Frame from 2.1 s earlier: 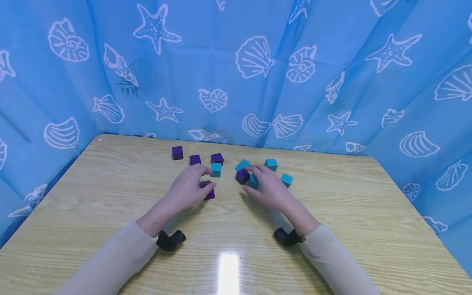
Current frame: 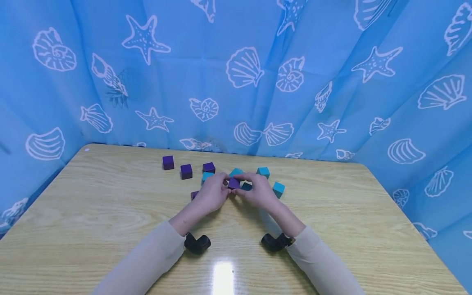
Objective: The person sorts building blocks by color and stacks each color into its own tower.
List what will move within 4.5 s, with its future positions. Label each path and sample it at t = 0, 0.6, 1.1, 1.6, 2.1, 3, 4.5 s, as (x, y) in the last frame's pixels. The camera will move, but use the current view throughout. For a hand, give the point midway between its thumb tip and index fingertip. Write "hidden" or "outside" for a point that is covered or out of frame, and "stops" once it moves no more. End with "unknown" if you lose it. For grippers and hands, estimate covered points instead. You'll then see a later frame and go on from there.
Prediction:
purple cube: (234, 184) (220, 188) (197, 191) (178, 195) (165, 203) (161, 204) (161, 206)
left hand: (236, 184) (221, 188) (198, 193) (180, 198) (167, 206) stops
right hand: (238, 184) (223, 186) (201, 191) (184, 196) (170, 204) (167, 206) (186, 166)

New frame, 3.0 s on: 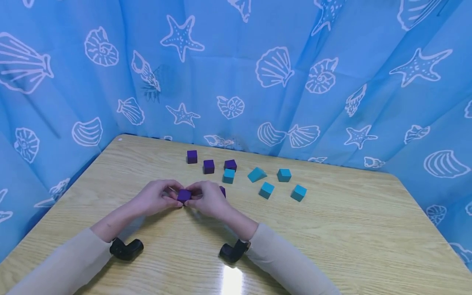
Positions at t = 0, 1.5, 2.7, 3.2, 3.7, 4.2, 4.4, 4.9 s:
purple cube: (209, 166) (209, 166) (205, 168) (202, 174) (199, 189) (196, 196) stops
right hand: (189, 198) (209, 161) (209, 164) (204, 171) (200, 188) (197, 195) stops

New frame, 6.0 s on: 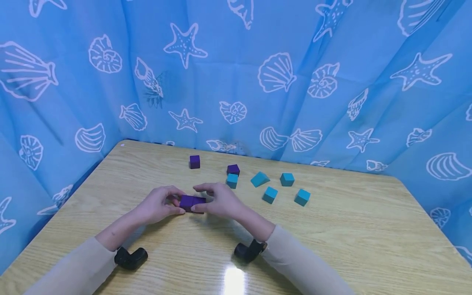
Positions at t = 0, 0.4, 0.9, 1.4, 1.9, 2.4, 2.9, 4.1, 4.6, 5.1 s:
purple cube: (233, 170) (233, 170) (233, 170) (233, 170) (233, 168) (233, 168) (234, 167) (222, 161) (202, 176) (192, 186)
right hand: (197, 197) (202, 186) (223, 170) (235, 164) (238, 164) (237, 166) (236, 165) (226, 156) (205, 170) (194, 183)

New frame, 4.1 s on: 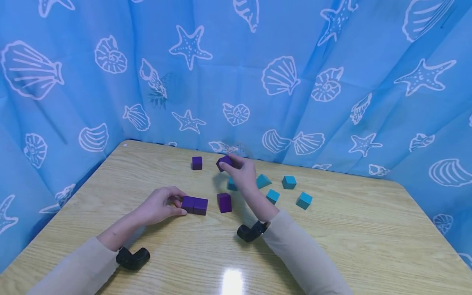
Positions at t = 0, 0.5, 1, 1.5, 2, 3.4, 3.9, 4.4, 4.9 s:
purple cube: (224, 163) (204, 177) (195, 188) (189, 195) stops
right hand: (228, 158) (207, 172) (196, 184) (189, 194) (189, 194) (205, 163) (201, 159) stops

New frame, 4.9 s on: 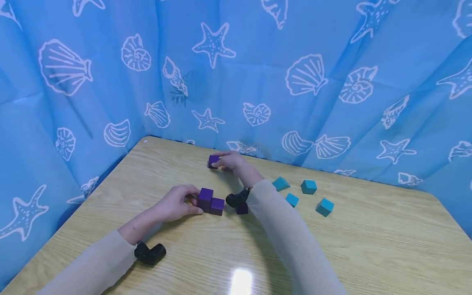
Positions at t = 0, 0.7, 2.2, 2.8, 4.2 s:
purple cube: (213, 161) (217, 160) (224, 190) (219, 197) (217, 199)
right hand: (217, 161) (222, 159) (227, 190) (223, 198) (239, 191)

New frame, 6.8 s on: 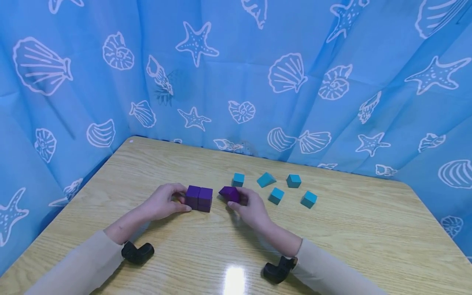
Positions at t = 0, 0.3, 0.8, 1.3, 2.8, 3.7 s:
purple triangular block: (229, 194) (229, 190) (219, 183) (207, 183) (199, 188) (199, 188)
right hand: (236, 196) (235, 192) (226, 185) (215, 183) (205, 190) (205, 190)

